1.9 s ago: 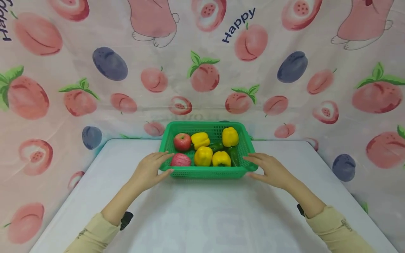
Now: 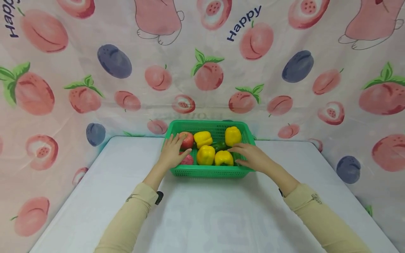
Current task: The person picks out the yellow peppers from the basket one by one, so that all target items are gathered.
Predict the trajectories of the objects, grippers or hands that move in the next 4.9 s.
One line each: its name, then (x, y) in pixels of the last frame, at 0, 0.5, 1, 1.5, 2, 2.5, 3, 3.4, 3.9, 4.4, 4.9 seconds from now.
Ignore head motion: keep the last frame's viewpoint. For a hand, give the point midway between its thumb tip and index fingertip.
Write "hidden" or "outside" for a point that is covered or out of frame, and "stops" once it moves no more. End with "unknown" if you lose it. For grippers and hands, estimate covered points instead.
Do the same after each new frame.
yellow bell pepper: (224, 159) (224, 159) (224, 159) (224, 159) (224, 159) (224, 159) (224, 159) (225, 157) (224, 153) (226, 149) (227, 147)
right hand: (232, 157) (232, 157) (228, 159) (226, 160) (224, 160) (224, 159) (225, 160) (226, 159) (227, 152) (228, 149) (231, 146)

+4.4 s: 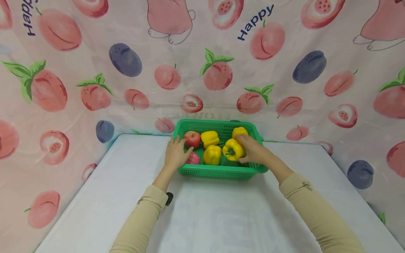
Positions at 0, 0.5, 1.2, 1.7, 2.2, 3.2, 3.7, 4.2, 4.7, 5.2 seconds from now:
yellow bell pepper: (234, 150) (235, 148) (242, 147) (249, 147) (259, 148) (274, 154) (284, 151) (283, 155) (279, 154) (277, 152)
right hand: (236, 149) (238, 147) (244, 147) (249, 148) (261, 148) (274, 153) (285, 147) (288, 149) (282, 147) (280, 145)

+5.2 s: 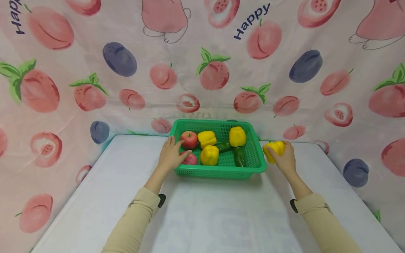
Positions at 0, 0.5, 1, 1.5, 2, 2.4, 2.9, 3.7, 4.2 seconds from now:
right hand: (277, 144) (275, 142) (272, 143) (269, 145) (269, 147) (268, 146) (269, 147) (274, 138) (268, 134)

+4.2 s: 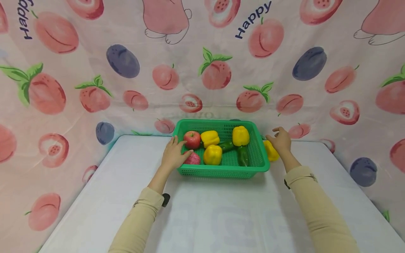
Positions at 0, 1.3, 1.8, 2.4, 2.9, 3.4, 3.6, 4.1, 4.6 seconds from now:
right hand: (271, 133) (244, 130) (239, 133) (237, 133) (236, 134) (237, 137) (238, 138) stops

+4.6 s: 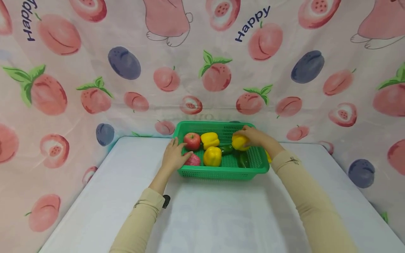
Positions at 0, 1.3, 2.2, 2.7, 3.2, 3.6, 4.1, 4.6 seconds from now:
yellow bell pepper: (241, 141) (247, 135) (258, 146) (268, 150) (277, 153) (283, 155) (288, 157) (292, 159)
right hand: (239, 141) (249, 134) (261, 146) (270, 149) (279, 152) (284, 152) (288, 154) (293, 157)

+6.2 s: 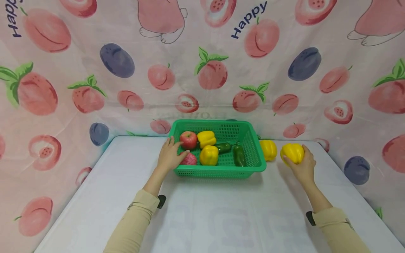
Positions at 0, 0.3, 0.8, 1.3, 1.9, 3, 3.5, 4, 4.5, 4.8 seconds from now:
yellow bell pepper: (292, 154) (290, 153) (290, 152) (289, 151) (287, 152) stops
right hand: (295, 151) (293, 150) (292, 149) (293, 147) (290, 149) stops

